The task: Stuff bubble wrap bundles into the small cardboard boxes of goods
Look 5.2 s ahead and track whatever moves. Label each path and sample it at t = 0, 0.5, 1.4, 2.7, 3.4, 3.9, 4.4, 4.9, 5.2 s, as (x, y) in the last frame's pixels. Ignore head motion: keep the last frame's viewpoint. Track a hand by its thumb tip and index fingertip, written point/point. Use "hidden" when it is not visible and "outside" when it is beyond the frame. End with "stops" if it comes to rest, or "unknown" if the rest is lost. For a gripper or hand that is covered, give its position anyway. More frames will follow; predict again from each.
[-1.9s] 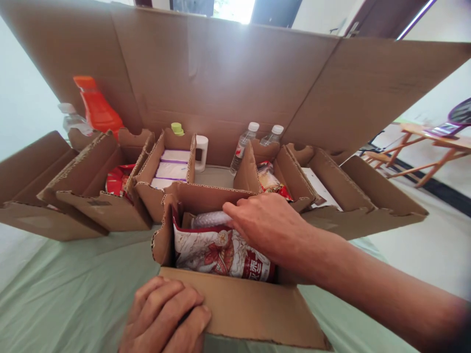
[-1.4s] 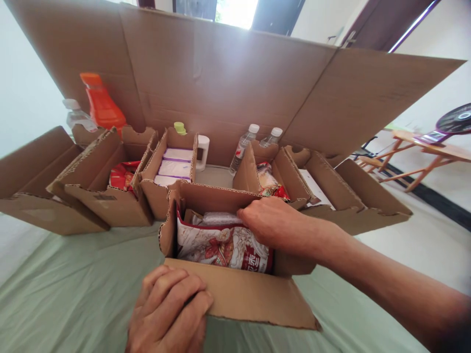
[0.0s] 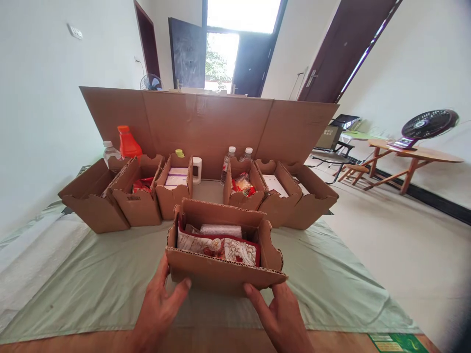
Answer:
cardboard box with white-and-red snack bag: (222, 250) (224, 231) (214, 192) (213, 174) stops
rolled bubble wrap bundle: (221, 230) (232, 218) (220, 188) (220, 180) stops
cardboard box with white-and-purple packs: (175, 186) (175, 186) (175, 186) (208, 249) (228, 219) (224, 220) stops
wide bubble wrap sheet: (44, 253) (44, 253) (44, 253) (44, 253) (44, 253) (34, 252) (85, 250) (180, 285) (189, 290)
narrow bubble wrap sheet: hidden hidden hidden hidden hidden hidden (42, 289) (107, 286) (93, 270)
left hand: (185, 272)/(178, 246) (201, 227)/(193, 210) (199, 212)/(198, 201) (162, 279)/(146, 256) (180, 239)/(182, 226) (43, 269)/(45, 271) (127, 264)/(135, 267) (164, 324)/(170, 296) (106, 303)/(122, 296)
right hand: (250, 282)/(250, 279) (232, 295)/(242, 262) (204, 243)/(205, 216) (272, 250)/(266, 231) (249, 254)/(254, 239) unknown

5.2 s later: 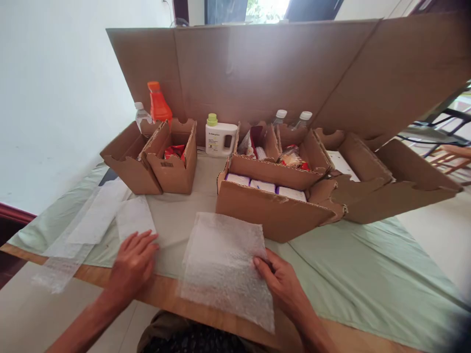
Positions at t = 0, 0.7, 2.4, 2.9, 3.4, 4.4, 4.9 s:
wide bubble wrap sheet: (227, 268) (266, 296) (250, 297) (250, 298) (264, 304) (257, 285) (266, 309)
narrow bubble wrap sheet: (136, 227) (164, 261) stops
left hand: (148, 255)/(160, 252) (209, 335)/(239, 317) (218, 243)/(224, 242) (213, 260)/(222, 252) (223, 254)/(224, 256) (220, 265)/(222, 245) (226, 285)/(226, 283)
right hand: (255, 258)/(252, 267) (313, 309)/(309, 288) (270, 340)/(272, 300) unknown

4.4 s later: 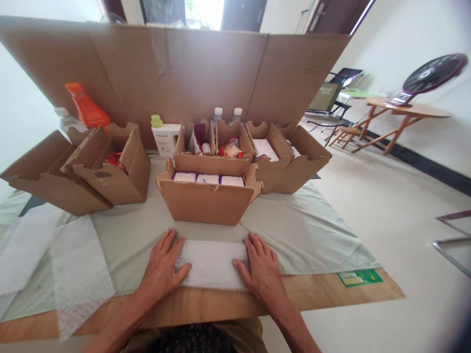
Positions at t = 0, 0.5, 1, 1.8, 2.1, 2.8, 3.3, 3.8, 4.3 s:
cardboard box with white-and-purple packs: (209, 191) (209, 191) (209, 191) (209, 191) (210, 190) (140, 220) (126, 202) (155, 167) (150, 150)
wide bubble wrap sheet: (212, 265) (213, 281) (210, 155) (210, 175) (211, 176) (141, 209) (133, 200) (158, 160) (159, 145)
left hand: (181, 259)/(182, 239) (182, 275)/(185, 273) (161, 151)/(171, 147) (164, 161)/(162, 153) (182, 188)/(170, 171) (137, 258)/(95, 239) (157, 265)/(113, 245) (177, 212)/(155, 190) (176, 214)/(163, 191)
right hand: (241, 256)/(243, 245) (254, 274)/(246, 262) (258, 161)/(255, 157) (272, 173)/(274, 170) (243, 197)/(245, 181) (187, 184)/(186, 173) (165, 175)/(172, 162) (184, 196)/(181, 192) (179, 194)/(174, 190)

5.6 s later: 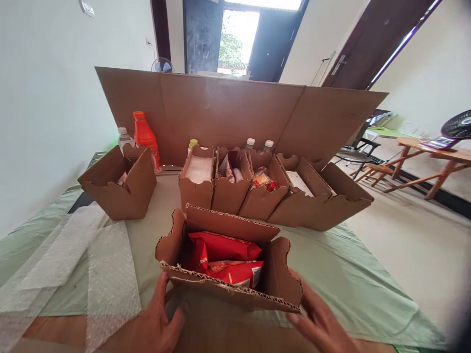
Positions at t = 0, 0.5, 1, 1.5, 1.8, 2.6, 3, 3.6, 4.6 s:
narrow bubble wrap sheet: (112, 277) (112, 277) (112, 266) (222, 309) (237, 314) (230, 297) (229, 299) (175, 290) (169, 265)
cardboard box with bright red snack bags: (227, 263) (237, 221) stops
left hand: (179, 294)/(166, 268) (165, 270)/(166, 248) (126, 296)/(127, 300) (184, 306)/(189, 290) (185, 304)/(187, 305) (207, 313)/(216, 284) (185, 289)/(188, 272) (159, 240)/(157, 219) (163, 287)/(167, 268)
right hand: (282, 300)/(274, 263) (269, 264)/(271, 248) (215, 319)/(208, 297) (249, 287)/(247, 271) (276, 297)/(270, 285) (235, 308)/(227, 286) (272, 285)/(265, 274) (205, 323)/(197, 287) (197, 304)/(180, 289)

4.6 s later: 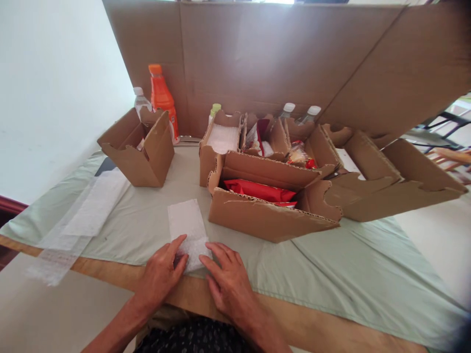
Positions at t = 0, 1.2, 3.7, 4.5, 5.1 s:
narrow bubble wrap sheet: (188, 235) (188, 255) (227, 190) (226, 193) (200, 200)
cardboard box with bright red snack bags: (266, 199) (266, 199) (266, 206) (263, 203) (253, 201)
left hand: (182, 254)/(185, 237) (180, 276)/(185, 262) (216, 221)/(228, 215) (230, 214)/(223, 199) (208, 230)/(196, 206)
right hand: (214, 273)/(198, 258) (203, 274)/(193, 271) (239, 206)/(223, 209) (295, 226)/(291, 217) (294, 243)/(290, 224)

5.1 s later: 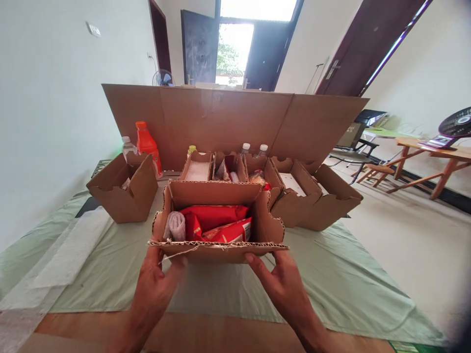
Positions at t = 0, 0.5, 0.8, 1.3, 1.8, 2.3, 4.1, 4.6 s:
narrow bubble wrap sheet: (175, 227) (127, 284) (128, 264) (144, 244) (161, 210) (170, 184) hidden hidden
cardboard box with bright red snack bags: (217, 224) (150, 259) (132, 238) (139, 223) (158, 197) (166, 182) stops
right hand: (248, 253)/(247, 239) (192, 242)/(191, 216) (171, 212)/(174, 195) (174, 210)/(173, 198) (185, 218)/(179, 219) (183, 218)/(178, 217) unknown

